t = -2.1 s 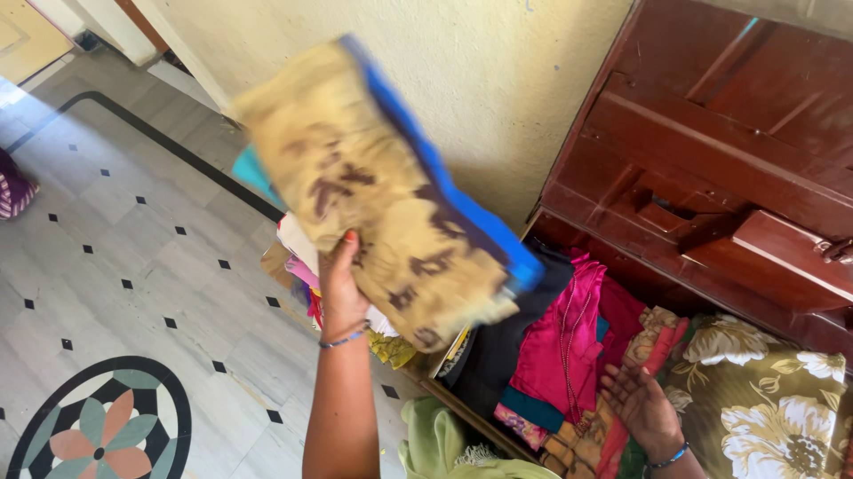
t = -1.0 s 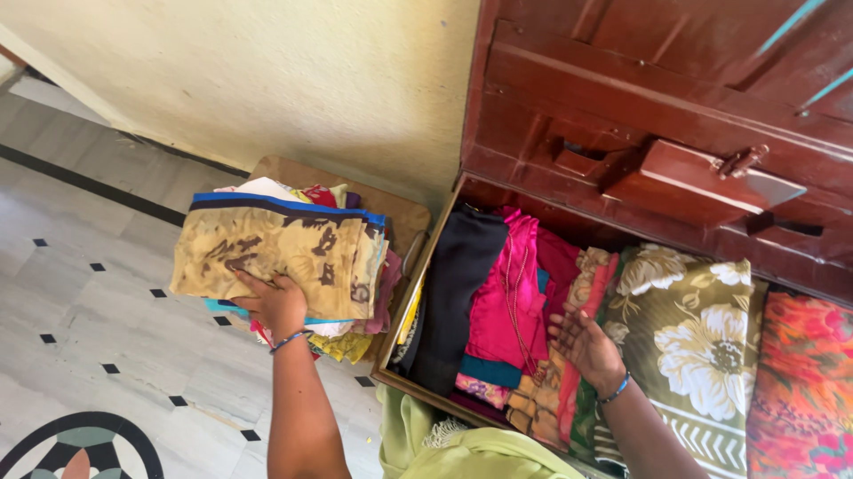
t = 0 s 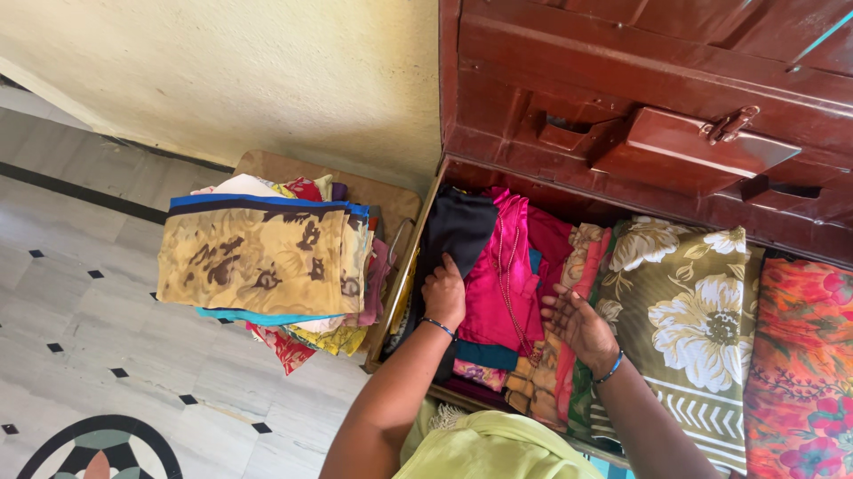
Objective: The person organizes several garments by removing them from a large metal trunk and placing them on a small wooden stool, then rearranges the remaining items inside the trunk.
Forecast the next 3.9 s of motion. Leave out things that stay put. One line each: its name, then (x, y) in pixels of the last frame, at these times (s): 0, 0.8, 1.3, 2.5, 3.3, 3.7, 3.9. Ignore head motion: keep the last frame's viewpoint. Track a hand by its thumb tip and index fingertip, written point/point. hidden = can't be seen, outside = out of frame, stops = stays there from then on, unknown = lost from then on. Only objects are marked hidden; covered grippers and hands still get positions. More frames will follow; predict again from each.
black folded cloth: (453, 259) (499, 289) (515, 302) (270, 254) (270, 264) stops
bright pink blouse with tie strings: (504, 275) (504, 275) (504, 275) (504, 275) (484, 270) (446, 247) (449, 248)
left hand: (451, 279)/(443, 252) (478, 286)/(447, 260) (504, 290)/(494, 277) (249, 244)/(221, 226) (497, 346)/(519, 299) (442, 255)/(450, 249) (441, 255)/(450, 250)

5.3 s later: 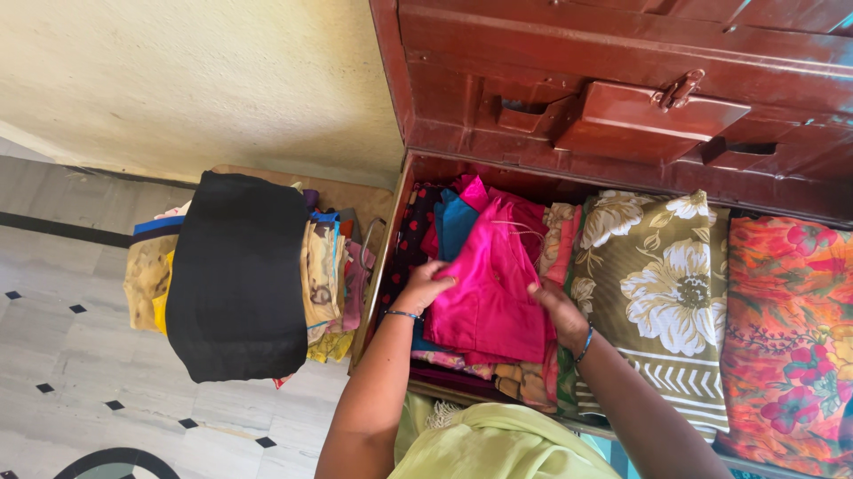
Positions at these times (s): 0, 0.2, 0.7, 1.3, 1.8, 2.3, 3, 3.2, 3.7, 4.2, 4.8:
bright pink blouse with tie strings: (489, 290) (495, 316) (688, 319) outside (743, 298) (799, 363) (703, 322) (716, 328) (668, 254) stops
teal blue blouse: (454, 229) (454, 229) (454, 229) (454, 229) (454, 229) (454, 229) (454, 229) (454, 229) (454, 229) (483, 277) (509, 288)
left hand: (455, 281)/(455, 269) (465, 283)/(473, 283) (439, 266)/(438, 259) (453, 279)/(449, 283) (452, 279)/(449, 279) (451, 276)/(450, 277) (451, 277)/(450, 276) (451, 277)/(450, 275) (456, 280)/(455, 267) (458, 228)/(455, 223) (497, 281)/(501, 251)
right hand: (532, 286)/(522, 277) (516, 317)/(509, 303) (740, 337)/(720, 318) (834, 284)/(823, 256) (752, 317)/(741, 302) (764, 342)/(754, 329) (647, 402)/(632, 369) (659, 346)/(661, 315) (631, 303)/(644, 270) (635, 298)/(649, 267) (595, 307)/(608, 269)

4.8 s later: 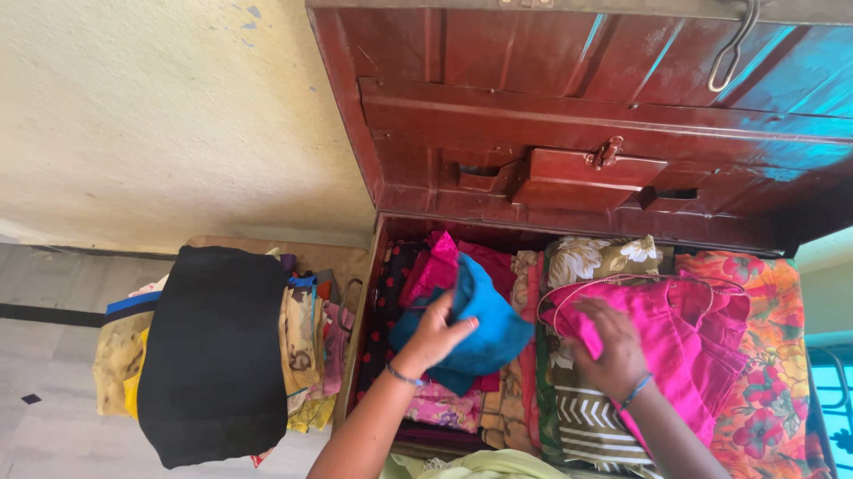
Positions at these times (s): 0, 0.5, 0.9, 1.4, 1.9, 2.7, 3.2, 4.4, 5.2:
teal blue blouse: (473, 326) (599, 360) (652, 341) (729, 281) stops
magenta satin blouse: (435, 266) (435, 266) (435, 266) (460, 302) (475, 294) (533, 336) (699, 349) (674, 346) (674, 346)
crimson red blouse: hidden hidden hidden hidden hidden (477, 285) (477, 285) (477, 309) (510, 333)
left hand: (475, 322)/(476, 293) (421, 298)/(426, 282) (427, 302)/(425, 295) (450, 276)/(425, 260) (485, 319)/(485, 302) (503, 348)/(502, 339) (427, 289)/(430, 284) (471, 291)/(491, 274) (502, 353)/(503, 303)
right hand: (569, 339)/(575, 301) (663, 346)/(676, 324) (660, 323)/(694, 291) (636, 331)/(649, 299) (635, 333)/(646, 301) (518, 360)/(523, 322) (805, 303)/(827, 286) (532, 381)/(560, 301) (556, 290)/(536, 293)

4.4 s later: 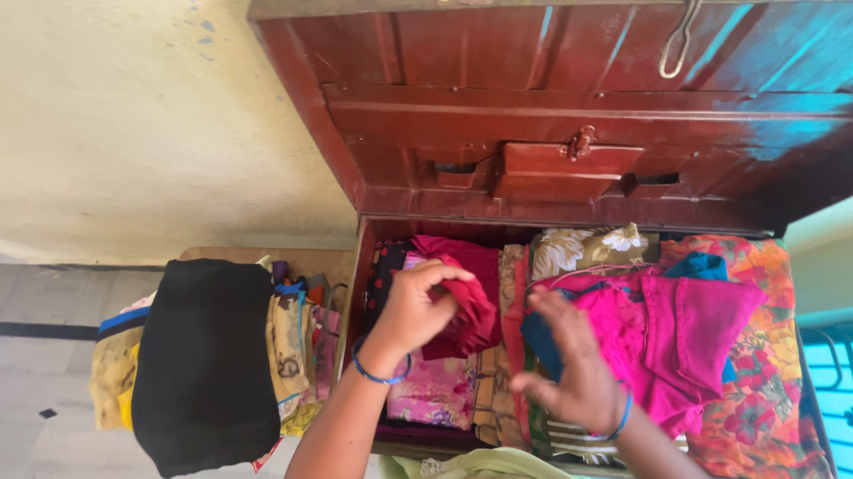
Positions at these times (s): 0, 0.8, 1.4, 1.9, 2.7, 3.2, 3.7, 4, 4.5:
crimson red blouse: (460, 313) (488, 339) (492, 325) (458, 315) (445, 340) (455, 315) (454, 339) (456, 325) (613, 349)
left hand: (451, 296)/(470, 278) (473, 358)/(474, 308) (437, 328)/(432, 304) (425, 313)/(439, 303) (401, 260)/(401, 262) (418, 382)/(431, 370) (436, 416)/(439, 414) (445, 388)/(448, 386) (419, 359)/(425, 360)
right hand: (515, 383)/(540, 302) (532, 291)/(514, 295) (551, 288)/(538, 261) (558, 309)/(527, 298) (543, 264)/(546, 257) (535, 413)/(514, 397) (501, 366)/(484, 355) (469, 399)/(447, 357) (676, 327)/(660, 305)

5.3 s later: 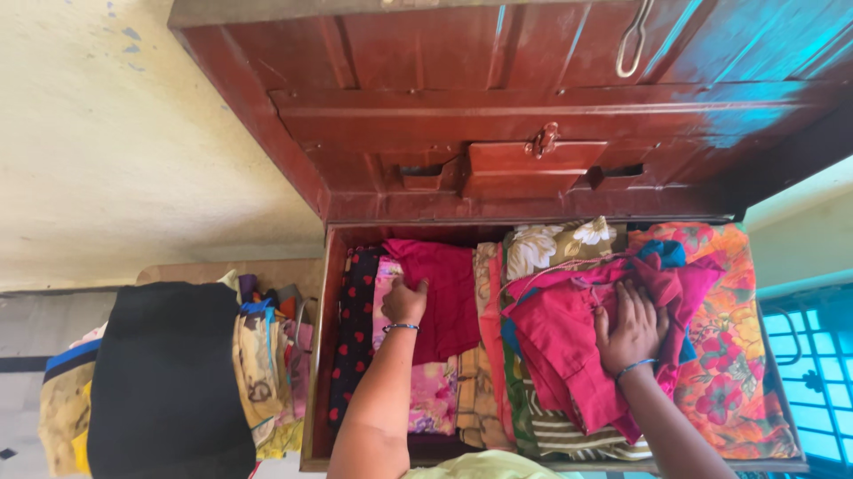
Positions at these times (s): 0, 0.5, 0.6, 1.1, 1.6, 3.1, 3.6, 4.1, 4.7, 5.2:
teal blue blouse: (662, 253) (662, 253) (662, 253) (662, 253) (662, 253) outside (248, 297) stops
crimson red blouse: (597, 333) (600, 338) (600, 338) (600, 338) (600, 338) outside (103, 401) stops
deep pink blouse: (440, 295) (442, 309) (433, 324) (598, 428) (637, 347) outside (7, 469) (81, 404) (96, 407) (96, 407)
left hand: (424, 283)/(407, 281) (440, 297)/(443, 278) (459, 319)/(463, 306) (512, 391)/(523, 339) (575, 411)/(588, 357) outside/(46, 462) (239, 351)/(193, 336) (229, 347)/(182, 328) (237, 316)/(188, 304) (419, 320)/(389, 314)
right hand: (600, 309)/(622, 282) (597, 308)/(623, 279) (577, 322)/(602, 288) (640, 376)/(641, 356) (695, 312)/(684, 321) (521, 296)/(526, 266) stops

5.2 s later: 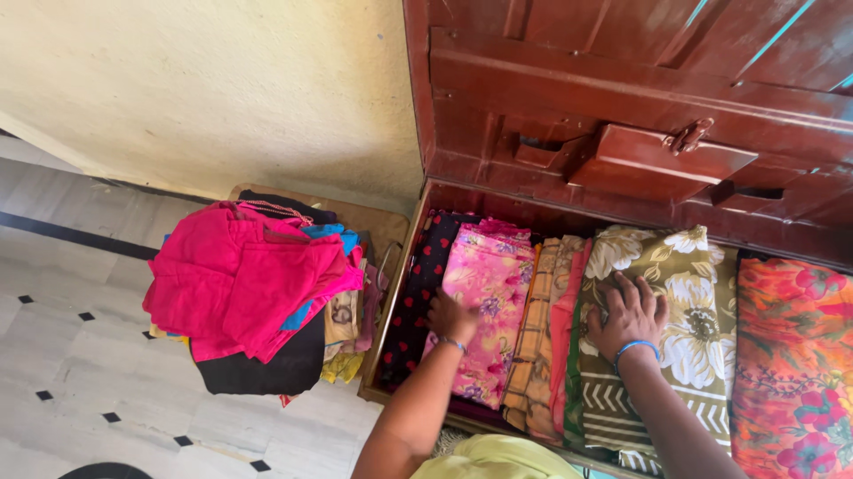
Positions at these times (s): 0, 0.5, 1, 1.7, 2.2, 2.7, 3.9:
pink floral folded cloth: (482, 310) (487, 307) (530, 300) (477, 316) (210, 281) (235, 286) (252, 273)
left hand: (472, 303)/(444, 289) (495, 313)/(486, 288) (516, 351)/(521, 334) (470, 315)/(473, 275) (210, 267)/(174, 248) (264, 271)/(214, 257) (278, 250)/(216, 244)

